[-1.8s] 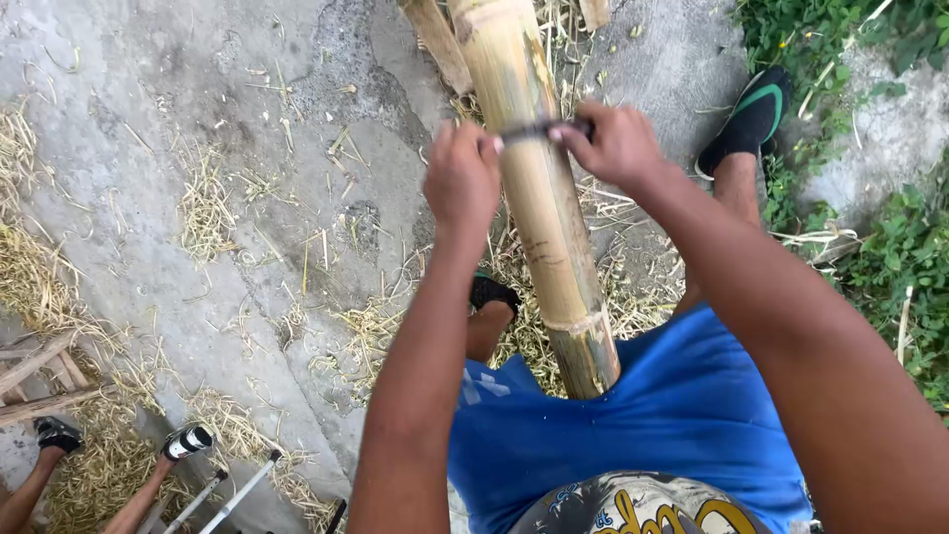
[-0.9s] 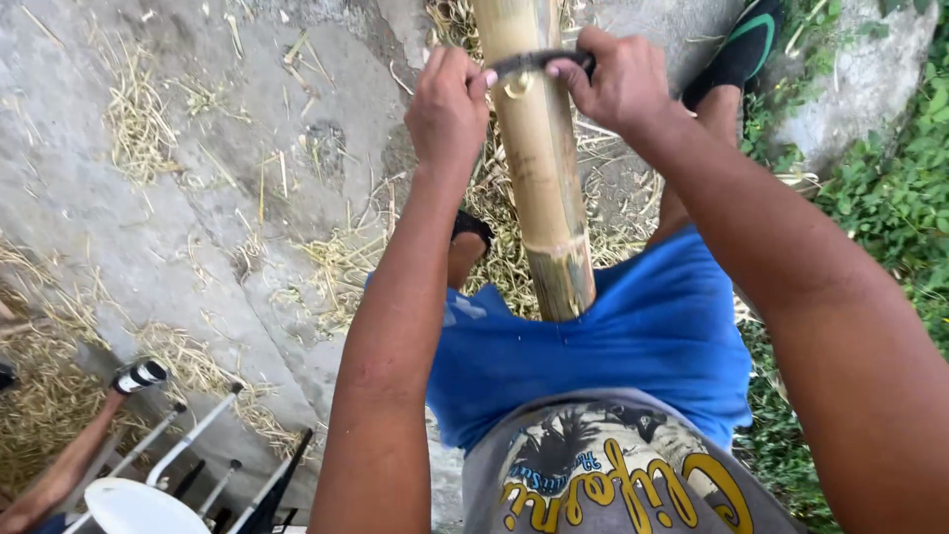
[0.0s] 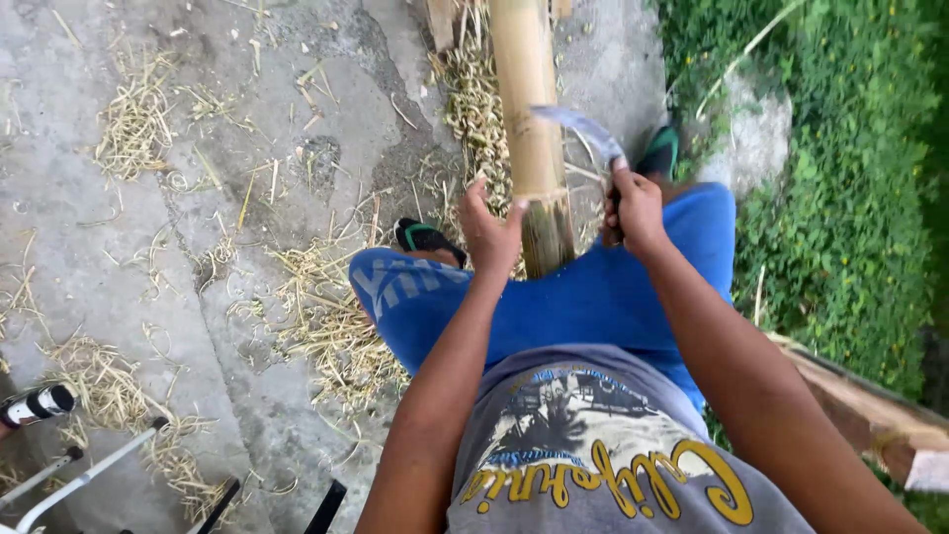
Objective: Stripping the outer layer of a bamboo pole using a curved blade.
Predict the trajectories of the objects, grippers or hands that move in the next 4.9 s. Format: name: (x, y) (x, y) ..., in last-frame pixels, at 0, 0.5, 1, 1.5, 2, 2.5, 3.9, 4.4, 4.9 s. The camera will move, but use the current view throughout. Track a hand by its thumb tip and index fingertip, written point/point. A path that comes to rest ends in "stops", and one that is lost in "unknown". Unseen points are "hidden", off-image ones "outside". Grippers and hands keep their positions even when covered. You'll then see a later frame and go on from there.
curved sickle blade with black handle: (598, 135) (610, 103) (538, 50) outside outside (535, 50) outside (538, 71) (550, 182)
left hand: (524, 200)/(484, 179) (562, 188)/(502, 162) (547, 157)/(521, 127) outside outside (502, 55)/(490, 63) outside (508, 75)/(494, 85) (521, 187)/(512, 189)
right hand: (611, 165)/(607, 196) (625, 126)/(608, 158) (562, 56)/(569, 84) outside outside (543, 54)/(568, 64) outside (549, 74)/(577, 84) (567, 185)/(590, 192)

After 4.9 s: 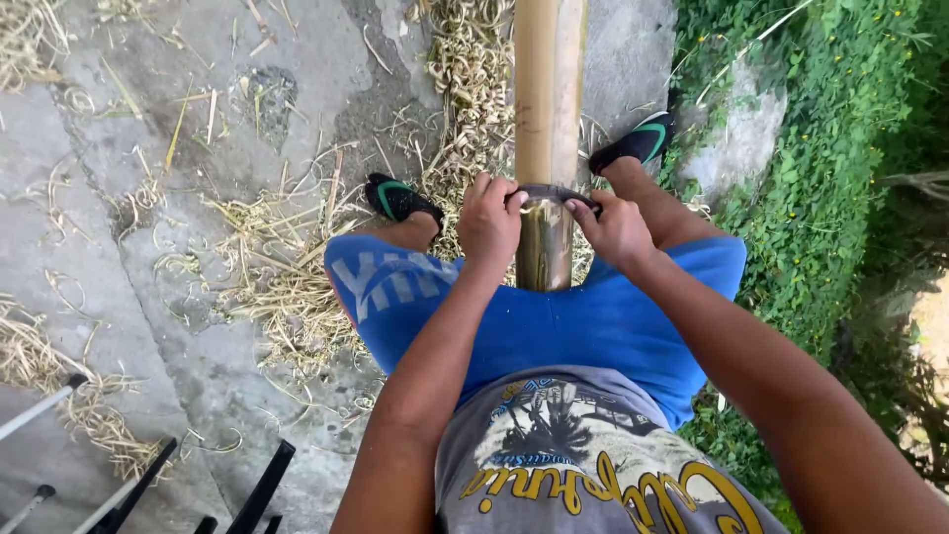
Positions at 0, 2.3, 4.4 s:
curved sickle blade with black handle: (552, 191) hidden outside
left hand: (520, 194)/(510, 196) outside outside
right hand: (569, 197)/(591, 205) outside outside

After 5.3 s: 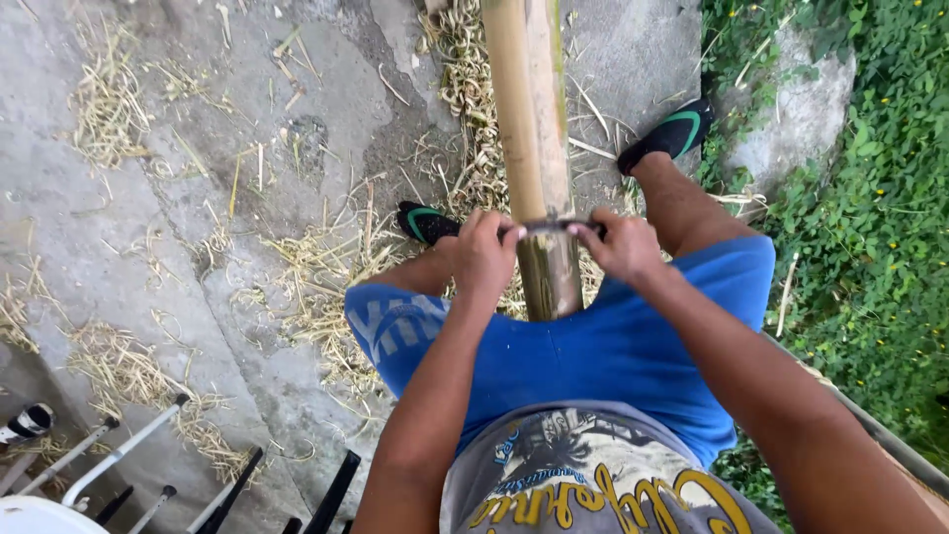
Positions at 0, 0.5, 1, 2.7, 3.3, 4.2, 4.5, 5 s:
curved sickle blade with black handle: (553, 225) (543, 108) outside (531, 38) (538, 115) (548, 222) (549, 246) outside
left hand: (518, 230)/(506, 229) outside outside (487, 39)/(475, 29) outside (511, 229)/(499, 231) (512, 249)/(499, 247) outside
right hand: (571, 230)/(592, 231) outside unknown

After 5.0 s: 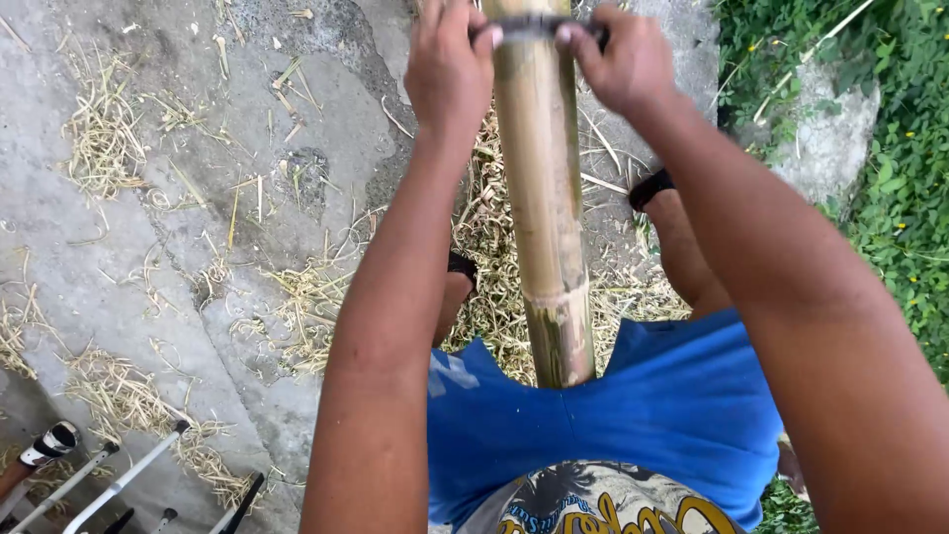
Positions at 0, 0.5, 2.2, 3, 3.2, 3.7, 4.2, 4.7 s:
curved sickle blade with black handle: (540, 25) hidden hidden (528, 164) (536, 261) (538, 239) (524, 146) (545, 276)

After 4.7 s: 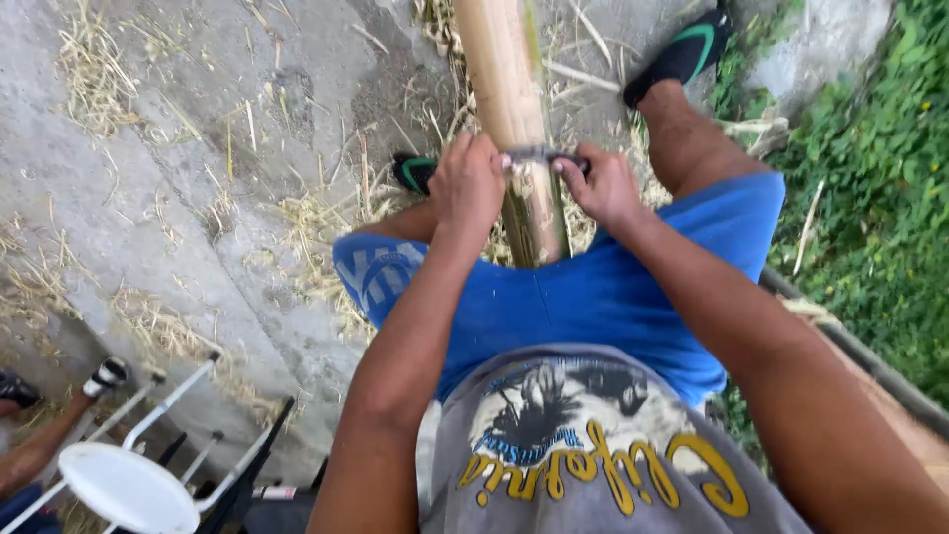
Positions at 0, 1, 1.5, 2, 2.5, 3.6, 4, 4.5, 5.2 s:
curved sickle blade with black handle: (543, 154) hidden hidden (520, 21) (546, 170) hidden (544, 92) (610, 83) outside
thick bamboo pole: (509, 96) (509, 96) (509, 96) (509, 96) (509, 96) (509, 96) (509, 96) (509, 96) (535, 74)

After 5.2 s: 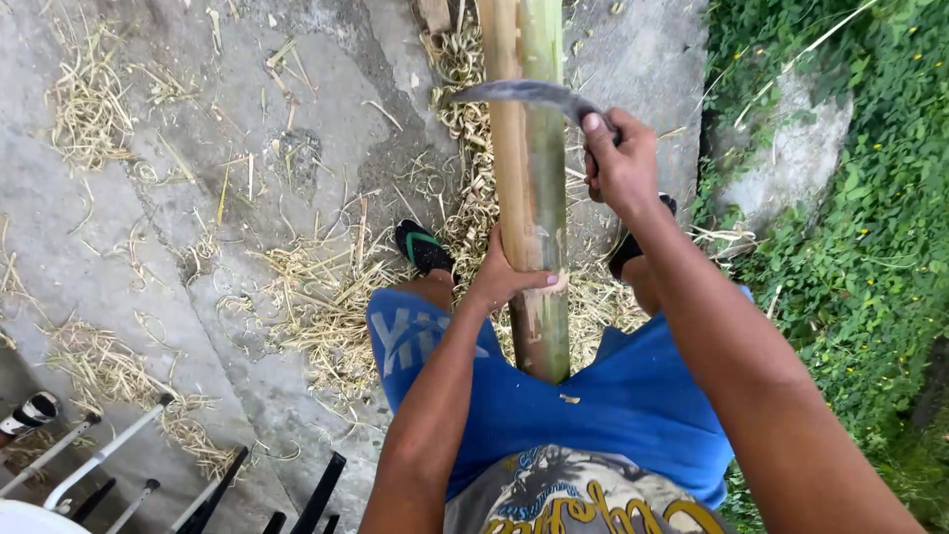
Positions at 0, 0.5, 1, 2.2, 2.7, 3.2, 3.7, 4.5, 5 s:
curved sickle blade with black handle: (558, 96) (524, 39) hidden (553, 306) outside (547, 70) (550, 143) (549, 119) hidden
left hand: (553, 278)/(515, 220) (482, 44)/(468, 38) outside (516, 300)/(500, 301) (499, 20)/(476, 22) outside (511, 155)/(487, 158) (511, 123)/(492, 123) unknown
right hand: (594, 116)/(594, 149) (544, 53)/(561, 73) outside (572, 307)/(593, 306) (568, 18)/(595, 26) outside (564, 159)/(600, 167) (567, 128)/(596, 139) unknown

